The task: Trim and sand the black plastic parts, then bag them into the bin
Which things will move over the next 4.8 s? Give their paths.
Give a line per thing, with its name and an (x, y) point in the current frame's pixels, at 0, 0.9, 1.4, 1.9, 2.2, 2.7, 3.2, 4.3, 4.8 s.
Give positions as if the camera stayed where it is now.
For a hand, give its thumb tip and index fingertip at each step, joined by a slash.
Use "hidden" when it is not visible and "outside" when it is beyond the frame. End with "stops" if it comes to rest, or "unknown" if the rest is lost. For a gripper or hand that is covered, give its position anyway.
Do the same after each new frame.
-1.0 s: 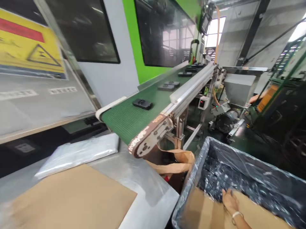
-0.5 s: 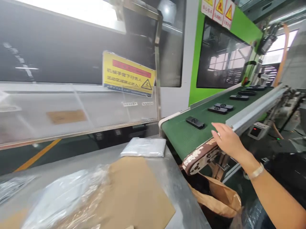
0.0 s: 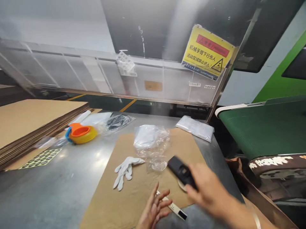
black plastic shell: (182, 173) outside outside outside outside outside outside outside outside
beige sanding block: (182, 185) outside outside outside outside outside outside (175, 189) (175, 189)
right hand: (188, 183)/(188, 166) outside outside/(128, 217) unknown

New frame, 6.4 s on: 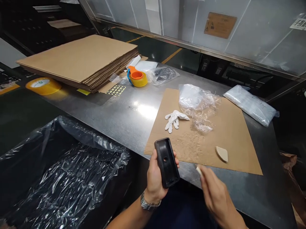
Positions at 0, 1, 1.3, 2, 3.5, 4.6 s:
black plastic shell: (167, 162) (163, 166) (165, 165) (167, 165) (162, 164) (157, 162)
utility knife: (201, 174) (189, 193) (190, 192) (192, 190) (178, 204) (188, 199)
left hand: (158, 148)/(174, 151) (153, 153)/(170, 153) (155, 152)/(171, 153) (160, 151)/(175, 157) (152, 153)/(169, 154) (145, 155)/(161, 152)
right hand: (203, 176)/(197, 166) (192, 197)/(187, 183) (193, 195)/(188, 183) (196, 194)/(190, 180) (172, 201)/(176, 219) (185, 185)/(180, 196)

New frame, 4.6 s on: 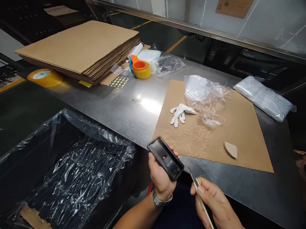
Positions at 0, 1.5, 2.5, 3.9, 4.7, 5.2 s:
black plastic shell: (165, 158) (187, 174) (188, 174) (186, 172) (189, 174) (192, 178)
utility knife: (201, 200) (197, 178) (216, 156) stops
left hand: (152, 150)/(169, 148) (183, 157)/(195, 167) (185, 157)/(189, 171) (181, 155)/(196, 164) (183, 156)/(198, 170) (188, 160)/(192, 172)
right hand: (196, 184)/(191, 194) (193, 175)/(191, 182) (185, 201)/(183, 203) (206, 191)/(205, 202) (195, 200)/(191, 203) (189, 195)/(189, 200)

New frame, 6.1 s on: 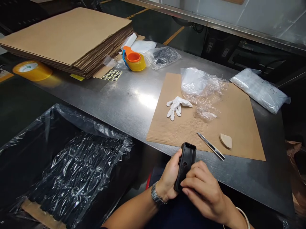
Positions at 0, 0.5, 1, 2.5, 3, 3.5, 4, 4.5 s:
black plastic shell: (185, 167) (188, 170) (189, 170) (191, 177) (189, 171) (199, 158) stops
left hand: (184, 150)/(187, 163) (187, 152)/(191, 167) (187, 153)/(196, 162) (187, 155)/(201, 168) (185, 151)/(202, 167) (193, 155)/(194, 141) (196, 172)/(198, 149) (196, 169)/(199, 151)
right hand: (186, 186)/(180, 186) (190, 199)/(192, 204) (181, 186)/(188, 180) (199, 158)/(196, 152) (199, 155)/(195, 148) (202, 151)/(196, 141) (207, 145)/(200, 144) (205, 146)/(201, 145)

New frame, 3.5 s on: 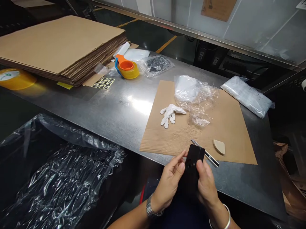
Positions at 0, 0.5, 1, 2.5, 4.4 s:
left hand: (186, 165)/(187, 151) (190, 183)/(192, 158) (190, 180)/(193, 160) (185, 173)/(189, 155) unknown
right hand: (196, 160)/(189, 150) (200, 154)/(194, 153) (198, 155)/(195, 154) (193, 149)/(191, 149) (197, 92)/(198, 90)

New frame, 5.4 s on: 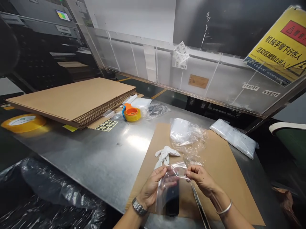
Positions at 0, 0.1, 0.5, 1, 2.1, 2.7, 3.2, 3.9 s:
black plastic shell: (172, 198) (172, 198) (172, 198) (172, 198) (172, 198) (172, 198) (177, 199) (159, 218)
clear plastic bag: (172, 186) (171, 189) (167, 178) (155, 184) (160, 196) (157, 192) (153, 186) (145, 201)
left hand: (170, 169)/(171, 169) (168, 171)/(170, 171) (160, 166)/(160, 168) (152, 166)/(152, 166) (149, 183)/(149, 178) (154, 194)/(156, 191) (149, 190)/(154, 188) (160, 215)/(166, 208)
right hand: (185, 171)/(187, 177) (184, 174)/(186, 179) (189, 151)/(188, 155) (183, 132)/(184, 129) (168, 184)/(175, 189) (163, 196)/(170, 200) (179, 204)/(180, 213) (167, 218)/(170, 206)

